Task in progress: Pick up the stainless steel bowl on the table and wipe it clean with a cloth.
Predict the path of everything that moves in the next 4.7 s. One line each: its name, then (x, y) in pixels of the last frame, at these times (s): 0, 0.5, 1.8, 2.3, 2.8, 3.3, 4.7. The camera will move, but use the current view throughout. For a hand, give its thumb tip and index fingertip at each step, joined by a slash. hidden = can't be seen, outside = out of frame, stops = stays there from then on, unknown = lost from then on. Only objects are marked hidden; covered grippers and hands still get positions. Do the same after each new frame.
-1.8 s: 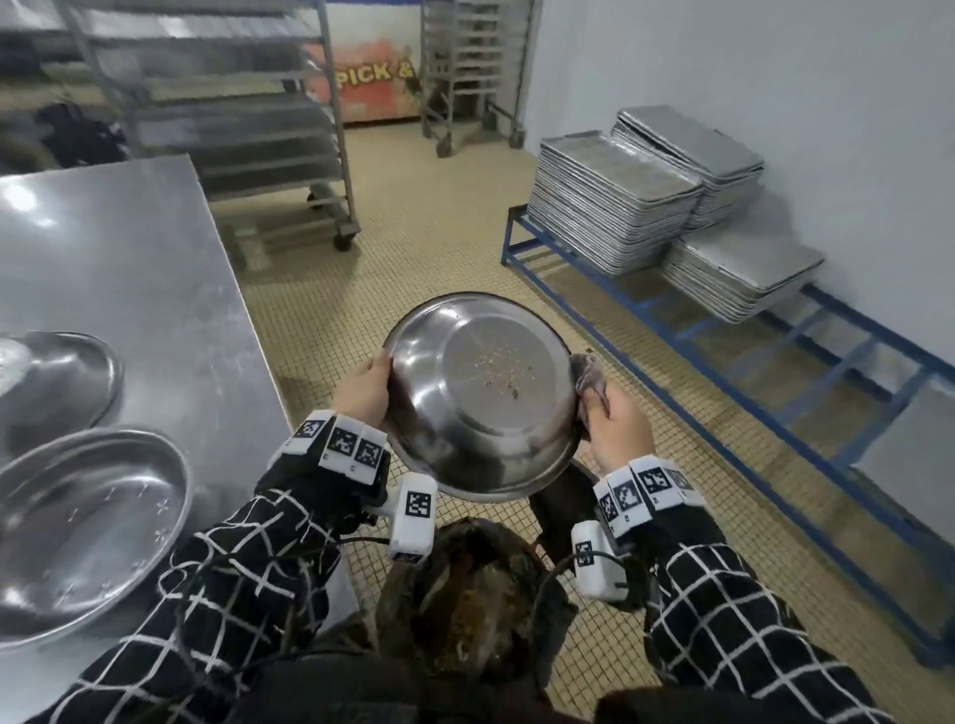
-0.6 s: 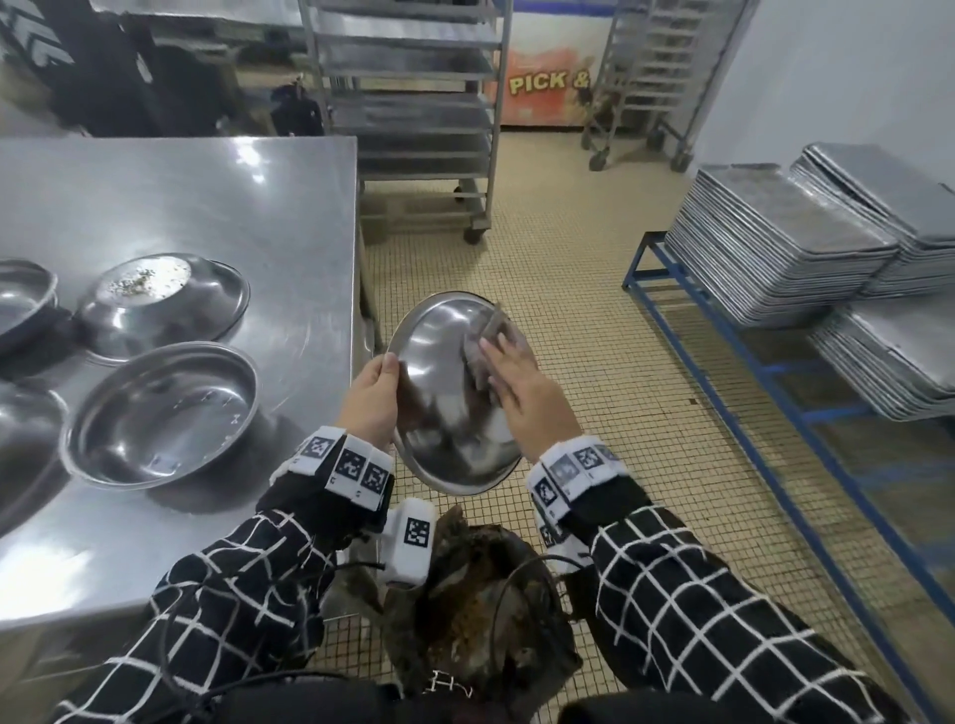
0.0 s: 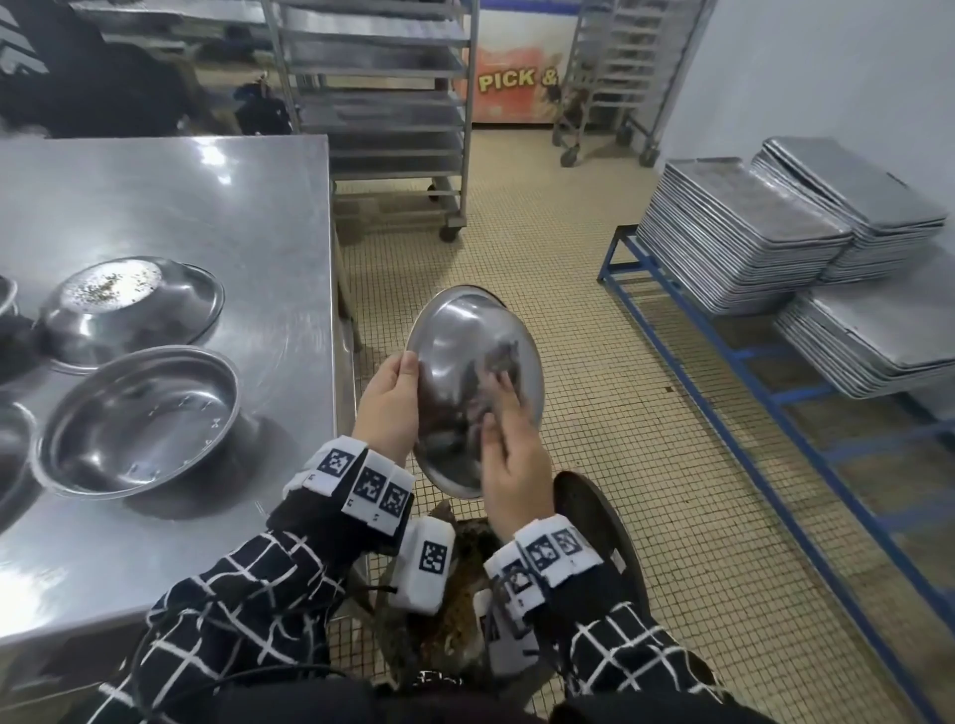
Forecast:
steel bowl with sticker inside: (469, 385) (458, 361) (473, 380) (482, 408) (479, 403) (501, 407) (485, 403)
gray-brown cloth: (495, 381) (514, 378) (556, 392) (538, 350) (515, 325) (597, 398) (541, 369)
left hand: (410, 350)/(434, 362) (382, 328)/(412, 330) (408, 330)/(431, 342) (442, 337)/(456, 363) (450, 329)/(464, 352) (428, 335)/(449, 358) (438, 333)/(448, 364)
right hand: (486, 413)/(489, 369) (492, 428)/(510, 379) (562, 385)/(566, 367) (543, 357)/(542, 337) (482, 365)/(488, 330) (603, 387)/(585, 387) (551, 379)/(549, 359)

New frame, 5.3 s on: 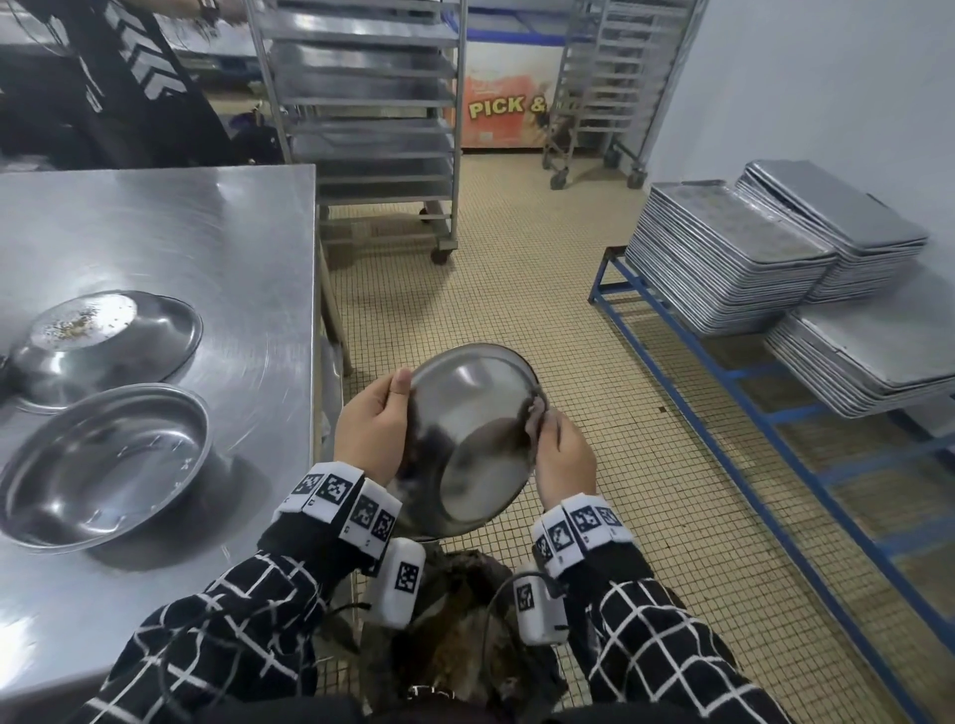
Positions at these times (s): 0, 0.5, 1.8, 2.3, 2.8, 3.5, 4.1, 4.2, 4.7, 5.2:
steel bowl with sticker inside: (466, 439) (460, 424) (471, 444) (461, 428) (482, 430) (481, 453) (467, 423) (466, 423) (476, 429) (488, 449)
gray-brown cloth: (534, 421) (524, 365) (532, 374) (519, 366) (583, 432) (547, 353) (562, 399) (530, 364) (582, 416) (534, 377)
left hand: (404, 369)/(419, 407) (410, 356)/(428, 387) (428, 370)/(441, 390) (424, 367)/(441, 396) (392, 368)/(418, 392) (431, 384)/(445, 401) (401, 370)/(425, 385) (412, 371)/(435, 387) (386, 369)/(410, 388) (438, 384)/(450, 382)
right hand: (552, 412)/(535, 410) (503, 377)/(529, 348) (511, 406)/(511, 375) (487, 405)/(494, 373) (584, 420)/(569, 415) (534, 378)/(530, 362) (551, 401)/(551, 385) (511, 382)/(514, 355) (579, 415)/(564, 418) (545, 378)/(538, 384)

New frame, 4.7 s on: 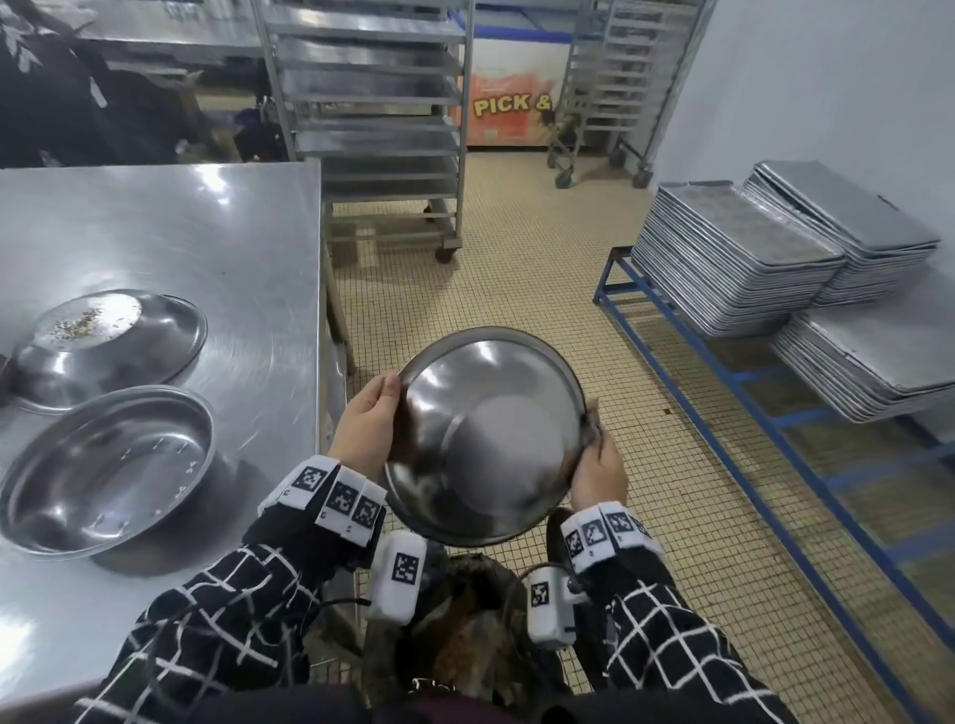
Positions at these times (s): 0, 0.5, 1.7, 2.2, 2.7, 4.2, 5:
steel bowl with sticker inside: (485, 436) (499, 457) (504, 381) (473, 376) (523, 372) (511, 331) (507, 388)
gray-brown cloth: (592, 422) (546, 384) (583, 470) (583, 447) (499, 339) (525, 395) (620, 363)
left hand: (395, 374)/(419, 394) (448, 390)/(460, 388) (443, 392)/(416, 351) (411, 384)/(414, 383) (458, 388)/(462, 385) (440, 348)/(451, 371) (433, 366)/(455, 387)
right hand: (590, 422)/(574, 425) (557, 385)/(549, 391) (571, 434)/(567, 416) (611, 404)/(589, 418) (509, 358)/(499, 333) (510, 438)/(501, 402) (597, 364)/(600, 364)

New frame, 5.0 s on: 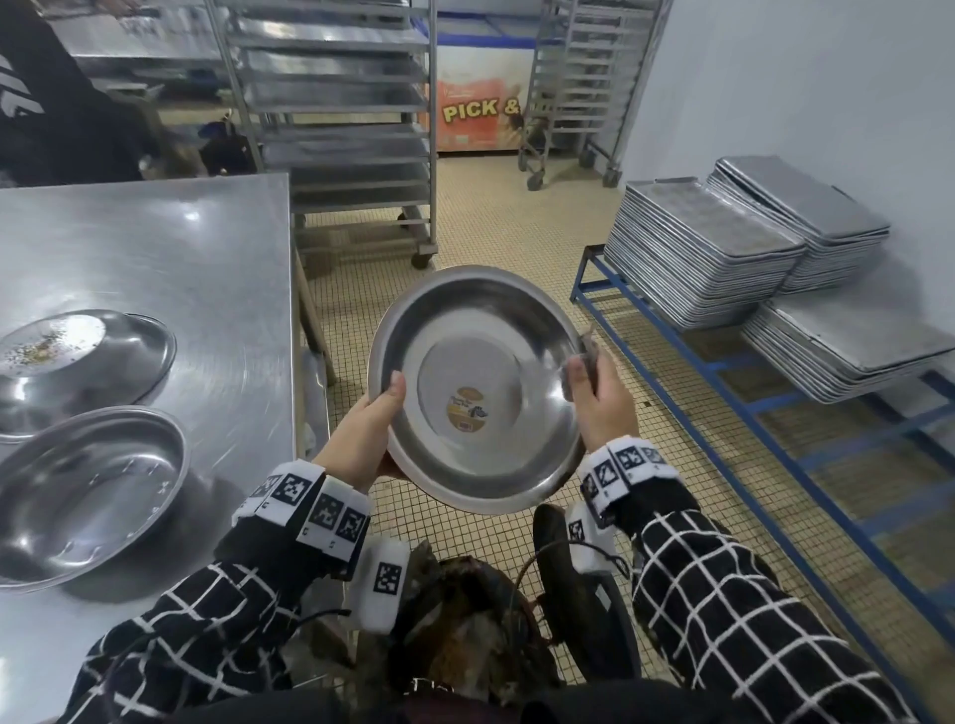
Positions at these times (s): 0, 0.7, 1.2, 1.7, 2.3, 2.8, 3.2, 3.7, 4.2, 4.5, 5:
steel bowl with sticker inside: (479, 388) (449, 350) (465, 366) (457, 346) (488, 408) (460, 326) (447, 348) (451, 365) (459, 404) (466, 453) (425, 339)
gray-brown cloth: (588, 358) (568, 409) (440, 423) (456, 420) (587, 378) (559, 407) (463, 393) (484, 412) (547, 361) (568, 387) (542, 393)
left hand: (404, 371)/(428, 390) (400, 392)/(401, 387) (399, 380)/(411, 384) (386, 361)/(406, 365) (415, 376)/(435, 395) (424, 393)/(427, 386) (395, 368)/(404, 371) (380, 360)/(401, 362) (381, 384)/(407, 403) (391, 411)/(403, 418) (384, 404)/(387, 395)
right hand: (566, 360)/(570, 360) (568, 392)/(554, 400) (425, 478)/(417, 435) (435, 467)/(430, 432) (574, 377)/(577, 392) (561, 381)/(547, 397) (444, 438)/(433, 416) (470, 464)/(464, 430) (547, 398)/(561, 354) (548, 404)/(560, 416) (529, 389)/(518, 405)

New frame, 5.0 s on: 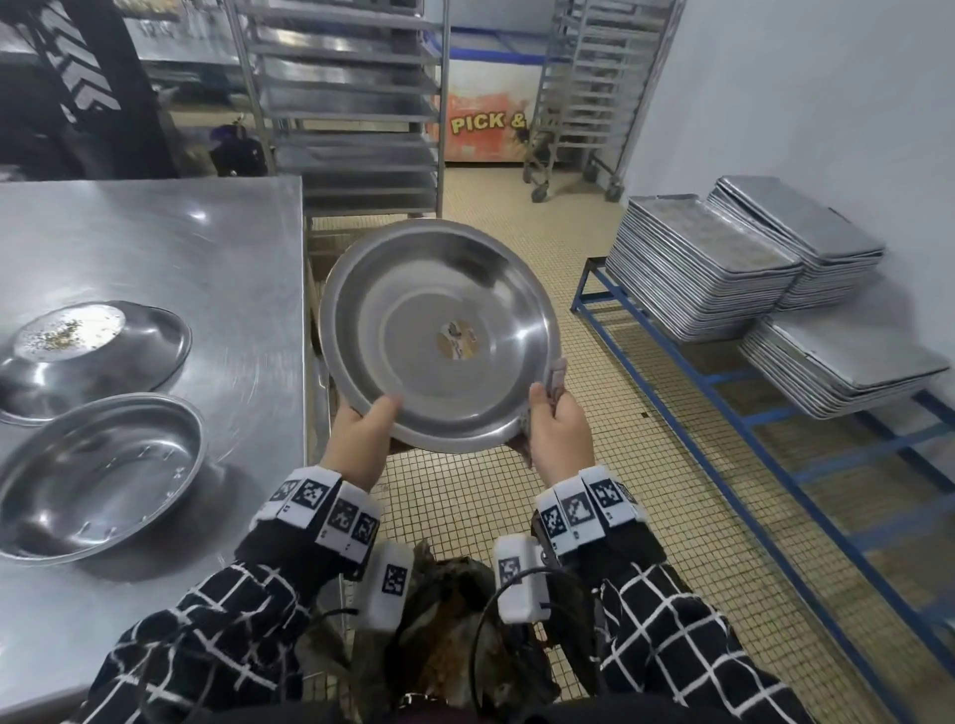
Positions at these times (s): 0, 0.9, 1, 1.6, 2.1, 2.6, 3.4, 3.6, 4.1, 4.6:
steel bowl with sticker inside: (440, 336) (441, 340) (441, 343) (470, 402) (482, 373) (477, 355) (474, 332) (476, 357) (468, 337) (457, 380)
gray-brown cloth: (549, 391) (442, 408) (441, 411) (556, 354) (595, 366) (587, 392) (586, 362) (600, 347) (578, 375) (573, 362)
left hand: (399, 396)/(402, 388) (371, 334)/(388, 340) (367, 332)/(387, 339) (393, 368)/(416, 387) (428, 379)/(424, 369) (423, 372)/(446, 379) (454, 381)/(457, 388) (390, 348)/(403, 342) (415, 376)/(439, 385) (375, 342)/(399, 347)
right hand: (538, 387)/(525, 402) (440, 450)/(428, 429) (451, 455)/(436, 438) (557, 364)/(556, 356) (584, 366)/(578, 375) (578, 385)/(574, 390) (581, 353)/(570, 364) (587, 348)/(577, 361) (568, 368)/(563, 370) (560, 366)/(554, 365)

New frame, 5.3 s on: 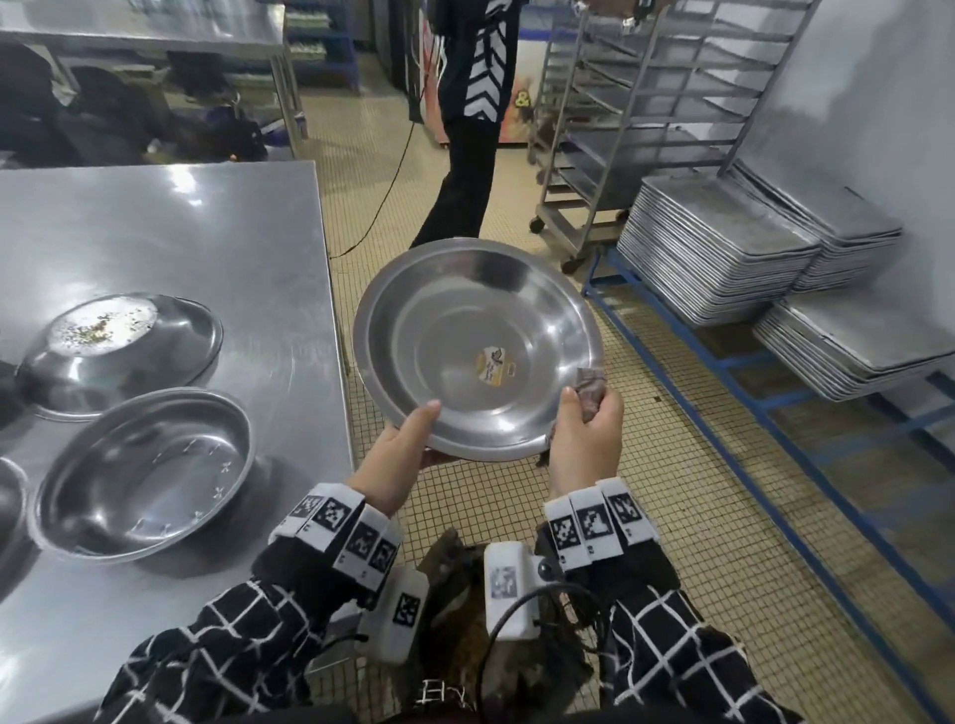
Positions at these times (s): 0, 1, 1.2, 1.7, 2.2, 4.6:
steel bowl with sticker inside: (477, 349) outside outside outside outside outside
gray-brown cloth: (588, 393) (143, 444) outside outside outside (191, 319)
left hand: (441, 406)/(452, 408) outside outside outside outside (69, 361)/(55, 372)
right hand: (569, 390)/(576, 386) (130, 456)/(130, 452) outside outside outside (162, 297)/(188, 306)

